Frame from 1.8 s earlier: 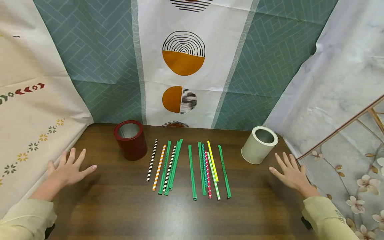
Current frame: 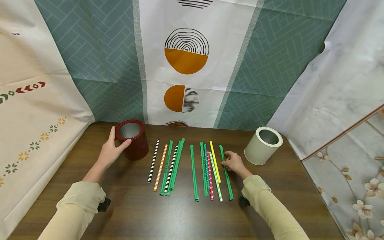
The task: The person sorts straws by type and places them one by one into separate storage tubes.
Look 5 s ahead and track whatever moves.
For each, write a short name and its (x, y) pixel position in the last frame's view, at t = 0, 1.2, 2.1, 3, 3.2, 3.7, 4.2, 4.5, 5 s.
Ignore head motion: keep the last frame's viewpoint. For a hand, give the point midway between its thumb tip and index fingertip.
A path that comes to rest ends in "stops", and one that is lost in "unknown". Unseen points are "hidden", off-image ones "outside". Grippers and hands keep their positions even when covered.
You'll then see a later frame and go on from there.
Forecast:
green wrapped straw: (226, 173) (210, 145) (173, 103) (145, 121) (143, 128) stops
right hand: (221, 158) (211, 132) (177, 96) (147, 117) (149, 123) (174, 132) (196, 136) (200, 144) (197, 152)

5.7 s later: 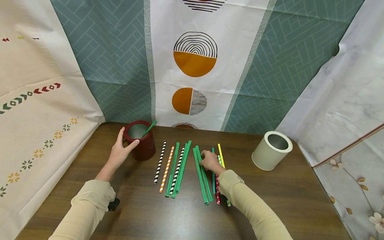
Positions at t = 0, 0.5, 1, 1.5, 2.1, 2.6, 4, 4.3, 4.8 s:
green wrapped straw: (203, 173) (202, 169) (197, 155) (188, 129) (177, 104) (167, 114) (150, 127) stops
right hand: (199, 159) (198, 156) (195, 141) (191, 119) (183, 98) (169, 110) (177, 127) (186, 135) (194, 149)

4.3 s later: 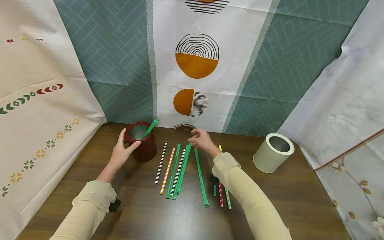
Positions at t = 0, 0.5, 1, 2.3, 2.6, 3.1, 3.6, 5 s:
green wrapped straw: (201, 178) (201, 178) (201, 178) (201, 172) (199, 165) (195, 144) (185, 120) (159, 122)
right hand: (187, 136) (195, 150) (197, 161) (194, 158) (192, 150) (192, 127) (187, 105) (160, 119)

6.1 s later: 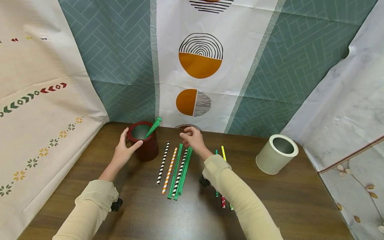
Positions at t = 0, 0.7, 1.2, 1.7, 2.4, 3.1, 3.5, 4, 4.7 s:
green wrapped straw: (187, 169) (187, 169) (187, 168) (188, 169) (193, 172) (195, 159) (195, 135) (188, 115) (170, 117)
right hand: (179, 132) (185, 148) (187, 156) (187, 159) (191, 162) (194, 145) (196, 128) (192, 108) (170, 112)

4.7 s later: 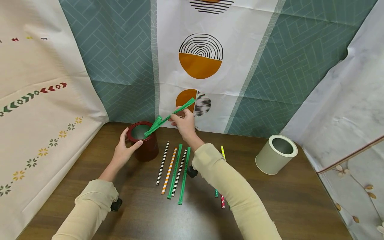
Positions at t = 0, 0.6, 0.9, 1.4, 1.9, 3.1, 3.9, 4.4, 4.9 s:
green wrapped straw: (170, 117) (161, 125) (155, 125) stops
green wrapped straw: (185, 175) (185, 175) (185, 175) (185, 175) (185, 175) (185, 175) (191, 175) (192, 169) (189, 145)
right hand: (170, 113) (159, 124) (159, 130) (171, 135) (181, 143) (184, 160) (188, 160) (193, 152) (195, 133)

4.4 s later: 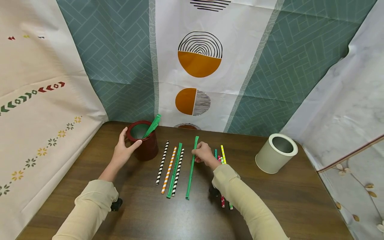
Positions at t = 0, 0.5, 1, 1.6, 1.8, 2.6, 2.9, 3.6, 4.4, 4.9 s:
green wrapped straw: (192, 168) (189, 145) (187, 119) (176, 114) (174, 114) (162, 121) (159, 125) stops
right hand: (193, 151) (194, 132) (197, 109) (185, 106) (182, 106) (165, 117) (164, 126) (170, 148) (175, 157) (176, 158)

